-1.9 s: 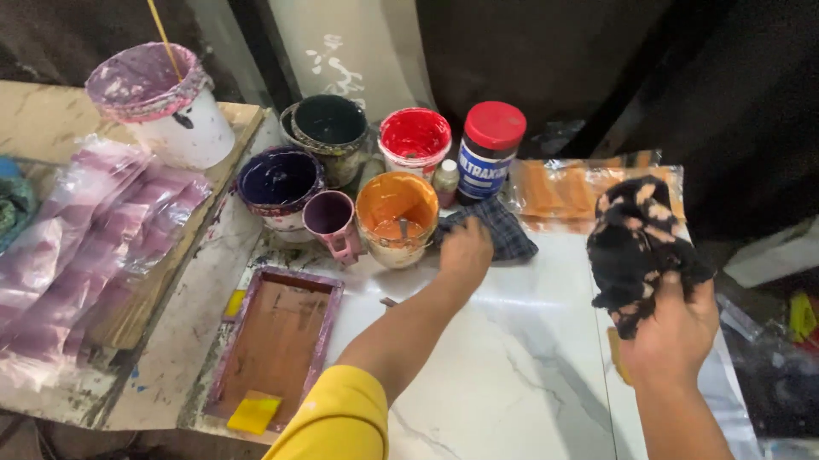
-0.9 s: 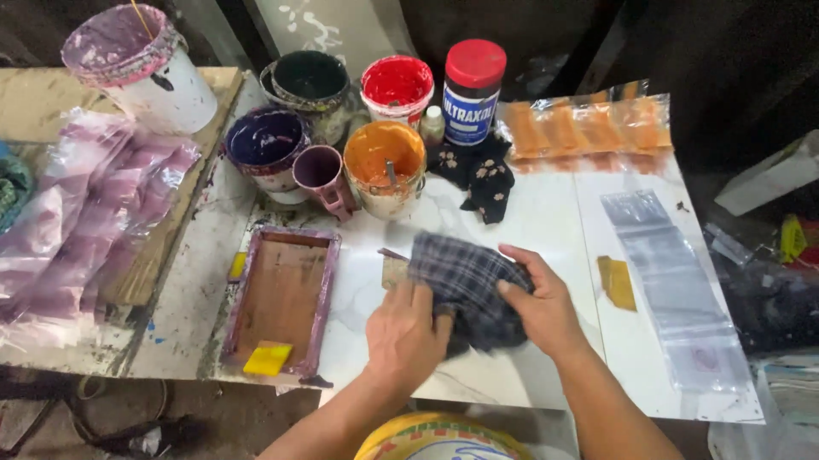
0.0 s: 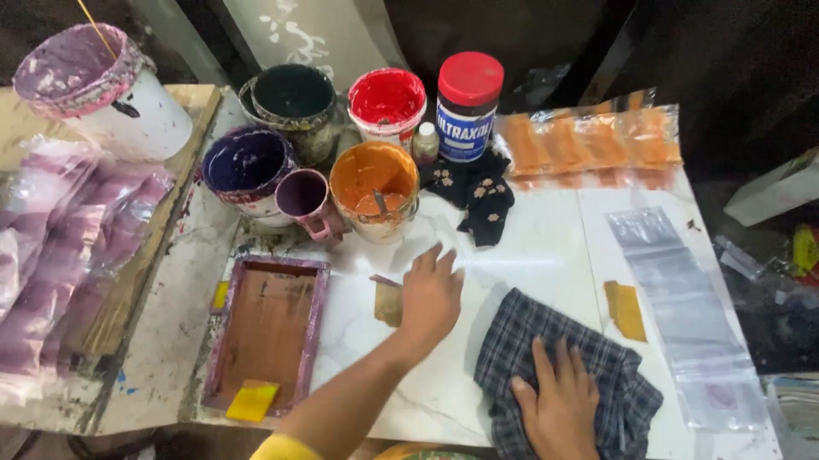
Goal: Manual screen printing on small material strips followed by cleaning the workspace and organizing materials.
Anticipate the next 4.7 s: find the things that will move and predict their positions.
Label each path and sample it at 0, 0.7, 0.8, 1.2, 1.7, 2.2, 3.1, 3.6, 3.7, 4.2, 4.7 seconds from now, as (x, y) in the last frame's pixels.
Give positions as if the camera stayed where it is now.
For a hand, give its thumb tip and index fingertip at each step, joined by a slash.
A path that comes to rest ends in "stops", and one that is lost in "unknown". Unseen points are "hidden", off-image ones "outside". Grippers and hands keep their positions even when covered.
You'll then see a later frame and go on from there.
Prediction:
dark plaid cloth: (566, 377) (522, 377) (569, 371) (434, 342) (592, 385) (562, 270) (561, 284) (570, 283) (572, 260) (473, 328) (533, 383)
left hand: (458, 272)/(453, 251) (374, 369)/(365, 339) (376, 370)/(367, 337) (367, 379)/(347, 331) (377, 380)/(358, 327) (376, 374)/(358, 325) (378, 380)/(360, 331) (381, 380)/(364, 332) (382, 379)/(363, 332) (365, 382)/(348, 331) (358, 383)/(350, 335)
right hand: (516, 375)/(537, 340) (466, 420)/(472, 362) (508, 380)/(525, 336) (377, 365)/(378, 313) (528, 397)/(548, 350) (503, 252)/(533, 222) (503, 256)/(538, 233) (510, 259)/(542, 237) (509, 237)/(540, 215) (409, 328)/(433, 284) (476, 410)/(484, 352)

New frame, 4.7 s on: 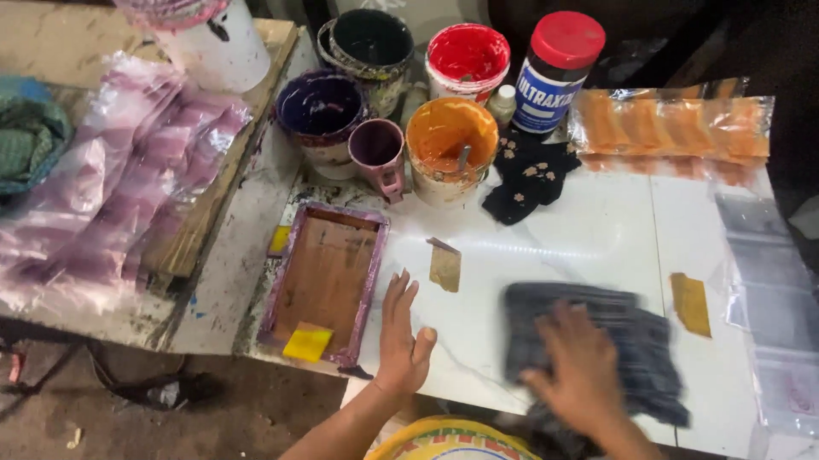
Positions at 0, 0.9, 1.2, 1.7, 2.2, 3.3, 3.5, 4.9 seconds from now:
dark plaid cloth: (589, 355) (669, 403) (556, 319) (533, 323) (500, 261) (504, 293) (591, 357) (675, 369)
left hand: (427, 330)/(416, 285) (460, 338)/(444, 295) (501, 372)/(486, 305) (538, 333)/(521, 287) (502, 269)/(480, 227) (469, 340)/(447, 294) (488, 360)/(464, 306) (486, 361)/(466, 310)
right hand: (524, 375)/(539, 321) (588, 375)/(623, 349) (484, 300)/(514, 258) (530, 331)/(544, 296) (509, 254)/(505, 224) (460, 288)/(469, 249) (533, 361)/(555, 315) (624, 329)/(669, 311)

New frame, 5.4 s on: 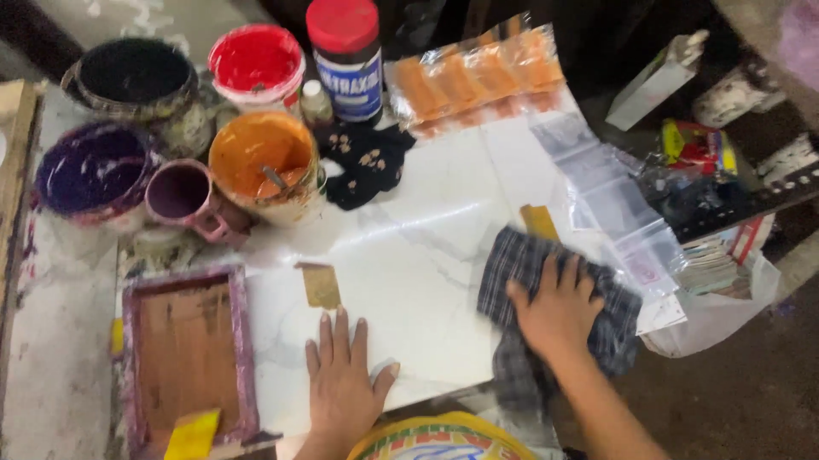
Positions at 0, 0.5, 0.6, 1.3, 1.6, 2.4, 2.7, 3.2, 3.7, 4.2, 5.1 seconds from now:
dark plaid cloth: (559, 307) (469, 335) (453, 324) (453, 324) (453, 324) (453, 324) (453, 324) (453, 327) (434, 308) (438, 293) (424, 336)
stack of clear plastic bags: (608, 204) (612, 209) (603, 201) (601, 227) stops
left hand: (393, 363)/(361, 322) (465, 362)/(438, 313) (453, 355)/(426, 306) (437, 350)/(409, 308) (436, 351)/(408, 308) (441, 350)/(415, 307) (441, 351)/(416, 305) (417, 340)/(404, 298) (362, 371)/(332, 322) (326, 393)/(306, 340) (425, 363)/(391, 321)
right hand: (513, 283)/(553, 258) (583, 231)/(610, 208) (638, 199)/(667, 184) (600, 242)/(629, 226) (609, 231)/(629, 217) (538, 250)/(541, 216) (568, 239)/(571, 216) (437, 355)/(425, 297) (392, 330)/(396, 282) (397, 310)/(403, 266) (395, 225)/(382, 187)

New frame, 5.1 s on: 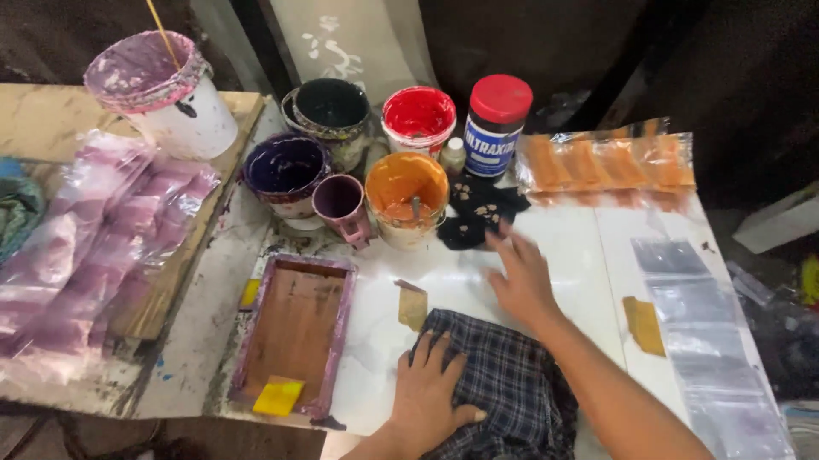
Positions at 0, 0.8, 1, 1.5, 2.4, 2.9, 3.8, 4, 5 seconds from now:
dark plaid cloth: (493, 383) (499, 344) (475, 300) (470, 312) (495, 340) (502, 348) (469, 209) (462, 200) (478, 190)
black floral cloth: (480, 212) (563, 306) (583, 327) (575, 341) stops
left hand: (488, 409)/(463, 357) (468, 322)/(433, 298) (460, 321)/(433, 280) (450, 329)/(449, 322) (508, 344)/(502, 311) (483, 335)/(492, 294) (464, 308)/(462, 286) (475, 267)/(462, 255) (482, 240)/(455, 217)
right hand: (490, 272)/(490, 234) (582, 349)/(578, 335) (587, 364)/(590, 348) (464, 327)/(463, 311) (512, 393)/(507, 336) (497, 370)/(510, 320) (474, 182)/(487, 189) (461, 194)/(474, 168) (485, 232)/(477, 212)

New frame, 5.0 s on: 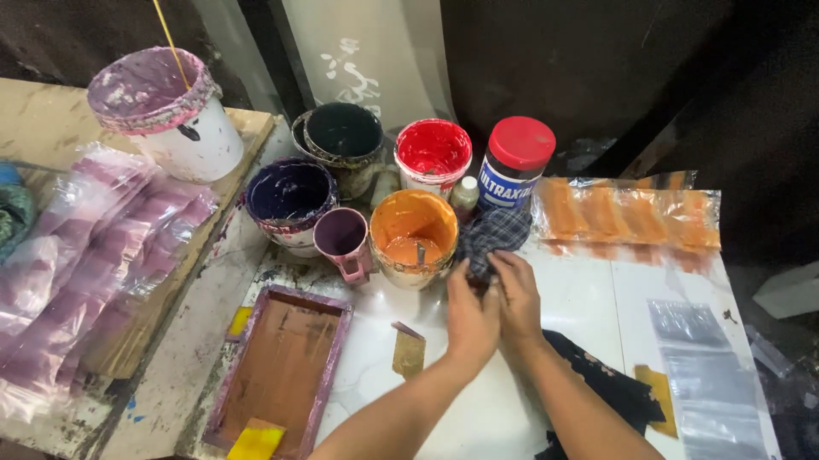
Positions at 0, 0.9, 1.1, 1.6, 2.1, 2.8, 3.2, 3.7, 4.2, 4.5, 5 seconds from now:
dark plaid cloth: (493, 240) (482, 267) stops
black floral cloth: (601, 394) (577, 403) (573, 397) (511, 351) (482, 223) stops
stack of clear plastic bags: (706, 387) (706, 387) (706, 387) (706, 387) (706, 387) (706, 387) (706, 387) (695, 413) (716, 435) (732, 442) (732, 442)
single clear plastic bag: hidden hidden hidden hidden hidden hidden hidden hidden hidden (705, 370) (723, 373)
left hand: (492, 288)/(465, 260) (518, 369)/(516, 341) (541, 417)/(534, 376) (508, 380)/(491, 348) (452, 409)/(451, 372) (458, 419)/(458, 387) (446, 419)/(446, 387) stops
right hand: (496, 278)/(489, 256) (574, 417)/(604, 369) (595, 409)/(599, 385) (540, 364)/(543, 331) (489, 234)/(494, 205) (499, 349)/(494, 325) outside outside (745, 458)/(772, 444) (745, 386)/(759, 393) (795, 387)/(798, 375)

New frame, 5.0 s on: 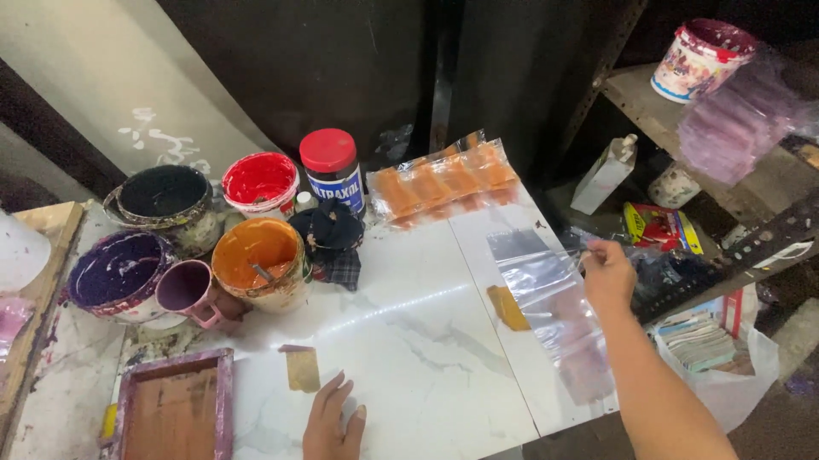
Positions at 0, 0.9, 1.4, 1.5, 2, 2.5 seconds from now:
single clear plastic bag: (550, 268) (543, 257) (575, 212) (553, 206) (413, 356) (385, 363)
left hand: (359, 409)/(352, 386) (357, 412)/(351, 386) (358, 411)/(351, 385) (370, 408)/(361, 379) (391, 361)/(404, 360) (377, 384)/(387, 391)
right hand: (589, 256)/(588, 247) (589, 234)/(580, 228) (603, 190)/(610, 178) (576, 210)/(582, 194) (459, 330)/(457, 309) (509, 289)/(524, 262)

